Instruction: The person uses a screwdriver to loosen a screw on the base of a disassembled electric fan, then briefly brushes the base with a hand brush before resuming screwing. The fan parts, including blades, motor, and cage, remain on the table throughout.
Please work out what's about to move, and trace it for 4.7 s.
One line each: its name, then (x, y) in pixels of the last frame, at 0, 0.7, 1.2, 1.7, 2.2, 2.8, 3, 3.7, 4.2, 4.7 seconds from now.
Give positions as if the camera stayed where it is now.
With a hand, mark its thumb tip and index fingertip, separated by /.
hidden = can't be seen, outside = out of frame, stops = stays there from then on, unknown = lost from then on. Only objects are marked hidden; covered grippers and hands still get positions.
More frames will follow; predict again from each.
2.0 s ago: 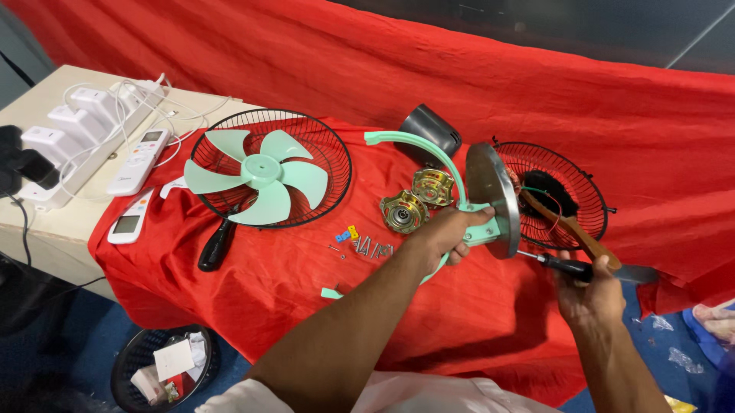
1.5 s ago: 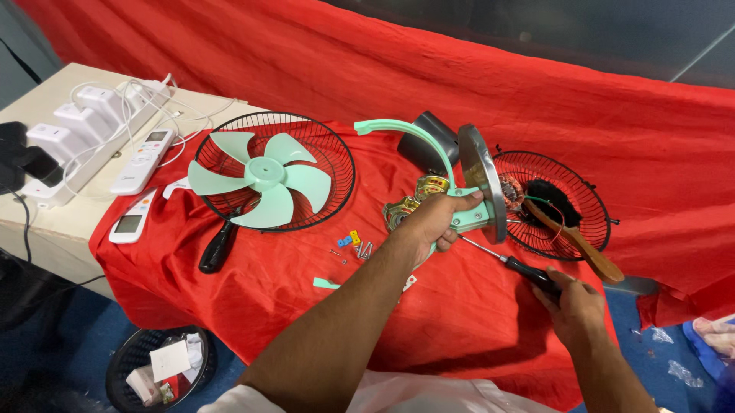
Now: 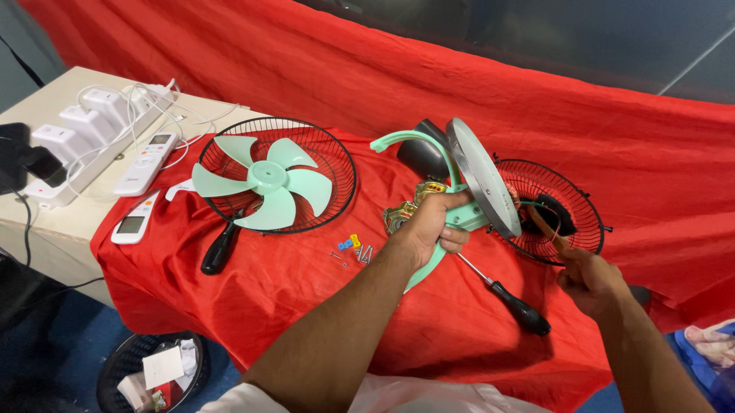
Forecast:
fan stand with mint green yoke and round metal base: (467, 204) (466, 204) (464, 195) (470, 196) (452, 179) (473, 188) (467, 177) (472, 175) (498, 194) (472, 180)
wooden hand brush with black bristles: (551, 232) (608, 196) (526, 178) (499, 168) (515, 188) (513, 166) (516, 180) (545, 170) (541, 157) (522, 162)
left hand: (467, 195)/(477, 206) (466, 196)/(475, 202) (467, 187)/(477, 192) (474, 179)/(482, 196) (454, 162)/(462, 179) (483, 170)/(492, 186) (473, 162)/(482, 180) (478, 165)/(476, 175) (509, 181)/(507, 191) (478, 166)/(485, 185)
right hand: (568, 247)/(577, 257) (591, 240)/(619, 234) (551, 218)/(546, 201) (529, 217)/(526, 192) (558, 223)/(550, 200) (538, 202)/(540, 180) (542, 213)/(541, 192) (584, 215)/(559, 190) (557, 204)/(556, 183) (556, 215)/(546, 185)

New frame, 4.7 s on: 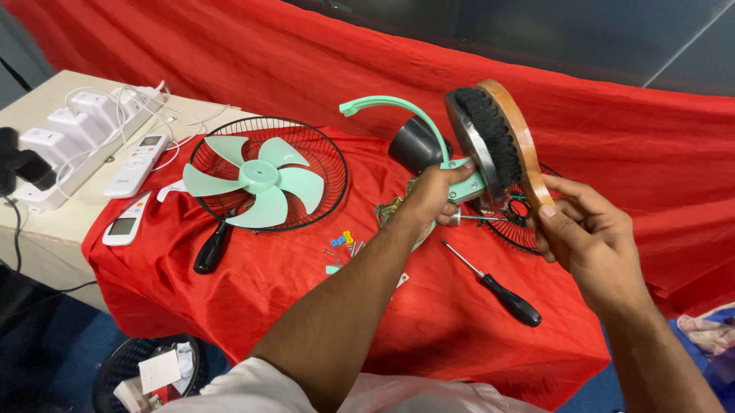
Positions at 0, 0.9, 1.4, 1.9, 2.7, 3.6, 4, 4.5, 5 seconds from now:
fan stand with mint green yoke and round metal base: (465, 176) (463, 167) (452, 129) (426, 97) (395, 59) (393, 50) (406, 55) (440, 77) (430, 64)
wooden hand brush with black bristles: (512, 155) (508, 171) (544, 141) (475, 185) (482, 203) (490, 205) (494, 201) (492, 181) (464, 256)
left hand: (471, 162)/(478, 181) (465, 153)/(470, 169) (449, 113)/(461, 121) (408, 77)/(430, 75) (378, 49)/(388, 44) (376, 40)/(387, 45) (393, 44)/(400, 43) (424, 66)/(442, 58) (416, 47)/(440, 45)
right hand: (547, 208)/(537, 178) (531, 216)/(528, 195) (552, 215)/(566, 179) (492, 255)/(504, 217) (479, 266)/(500, 231) (486, 265)/(505, 240) (492, 258)/(510, 238) (507, 220)/(494, 202) (497, 277)/(473, 266)

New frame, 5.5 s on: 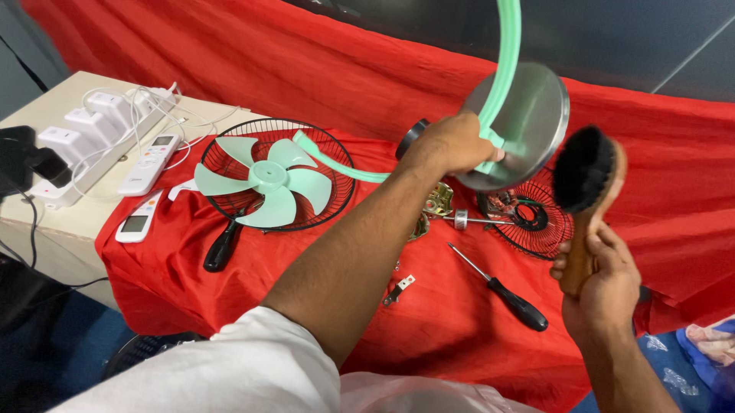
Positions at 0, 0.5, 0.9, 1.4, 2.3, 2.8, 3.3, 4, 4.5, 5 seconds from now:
fan stand with mint green yoke and round metal base: (494, 140) (480, 190) (478, 195) (476, 215) (477, 177) (460, 199) (470, 223) (477, 244) stops
black-handled screwdriver: (503, 294) (503, 294) (503, 294) (503, 294) (503, 294) (503, 294) (501, 300) (571, 290) (603, 227) (556, 217)
wooden hand brush with black bristles: (588, 193) (526, 187) (547, 189) (657, 142) (552, 220) (505, 259) (524, 287) stops
left hand: (500, 156)/(476, 151) (464, 196)/(464, 168) (450, 221)/(450, 197) (447, 242)/(448, 209) (476, 203)/(454, 177) (462, 213)/(445, 208) (477, 236)/(459, 232) (481, 256)/(471, 251) (481, 256)/(472, 249) (482, 262)/(469, 255)
right hand: (595, 239)/(586, 217) (529, 245)/(549, 211) (544, 241)/(552, 202) (638, 199)/(652, 150) (553, 274)/(561, 242) (539, 304)/(545, 282) (507, 322)/(513, 294) (583, 294)/(587, 277) (624, 221)/(655, 199) (563, 217)/(596, 190)

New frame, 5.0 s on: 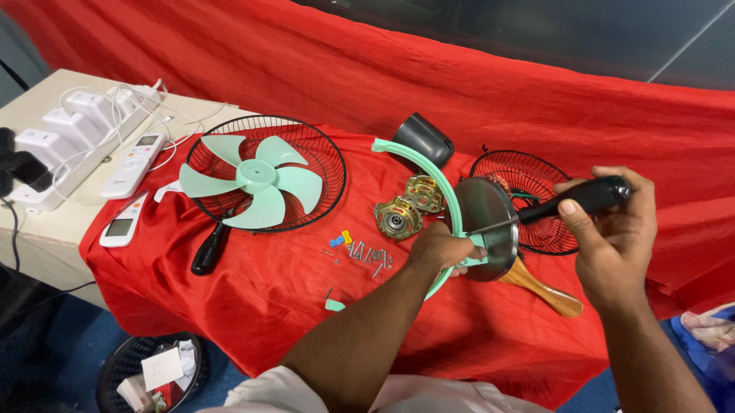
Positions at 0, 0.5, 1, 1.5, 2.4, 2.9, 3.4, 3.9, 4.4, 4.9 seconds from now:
black-handled screwdriver: (557, 206) (543, 198) (547, 195) (545, 193) (539, 202) (538, 202) (547, 200) (542, 205) stops
right hand: (564, 206)/(598, 178) (555, 196)/(589, 137) (563, 172)/(588, 139) (564, 169)/(580, 132) (542, 173)/(576, 148) (543, 180)/(576, 146) (573, 187)/(611, 140) (547, 201)/(588, 156) (552, 201)/(594, 162) (550, 201)/(592, 162)

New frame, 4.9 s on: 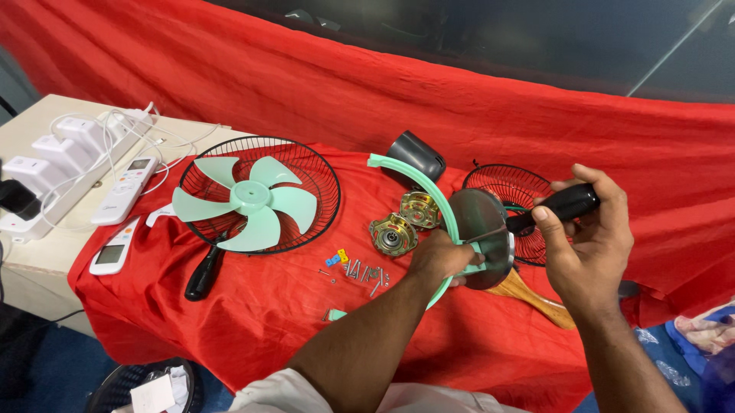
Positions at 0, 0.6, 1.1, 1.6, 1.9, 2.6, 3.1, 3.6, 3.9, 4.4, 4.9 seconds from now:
black-handled screwdriver: (533, 217) (528, 209) (525, 206) (531, 211) (534, 214) (524, 208) (524, 201) (524, 201) (527, 202) (538, 210) (541, 210)
left hand: (478, 258)/(465, 250) (480, 259)/(463, 255) (480, 260)/(461, 250) (476, 260)/(465, 252) (478, 262)/(462, 252) (477, 263)/(464, 258) (479, 264)/(467, 263) (483, 262)/(469, 261) (481, 265)/(470, 270) (480, 260)/(461, 263) (482, 263)/(460, 268)
right hand: (538, 209)/(576, 171) (548, 202)/(568, 151) (555, 198)/(568, 155) (568, 206)/(579, 165) (544, 191)/(568, 168) (563, 200)/(565, 159) (552, 180)/(559, 144) (535, 181)/(553, 147) (540, 191)/(557, 146) (571, 201)/(579, 157) (560, 182)/(571, 158)

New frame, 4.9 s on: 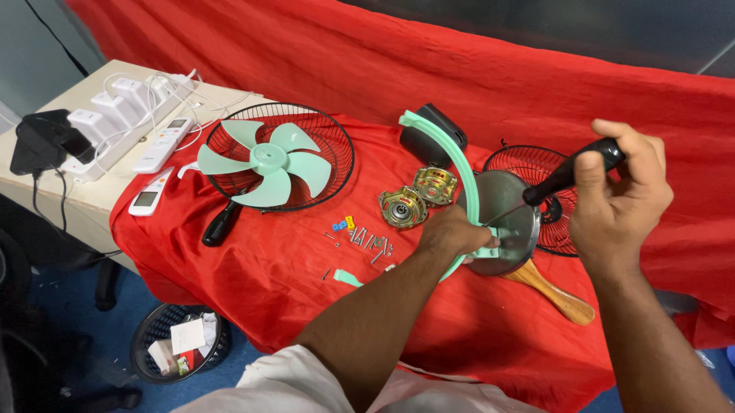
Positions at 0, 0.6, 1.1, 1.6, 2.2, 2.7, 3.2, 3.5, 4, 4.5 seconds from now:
black-handled screwdriver: (555, 182) (556, 186) (557, 218) (557, 217) (554, 201) (548, 195) (543, 191) (543, 193) (537, 191) (542, 184)
right hand: (578, 152)/(594, 125) (603, 162)/(615, 124) (578, 206)/(621, 188) (576, 209)/(617, 184) (595, 184)/(616, 154) (571, 182)/(591, 150) (578, 180)/(593, 136) (557, 168)/(582, 143) (554, 177)/(579, 135) (573, 171)/(587, 119)

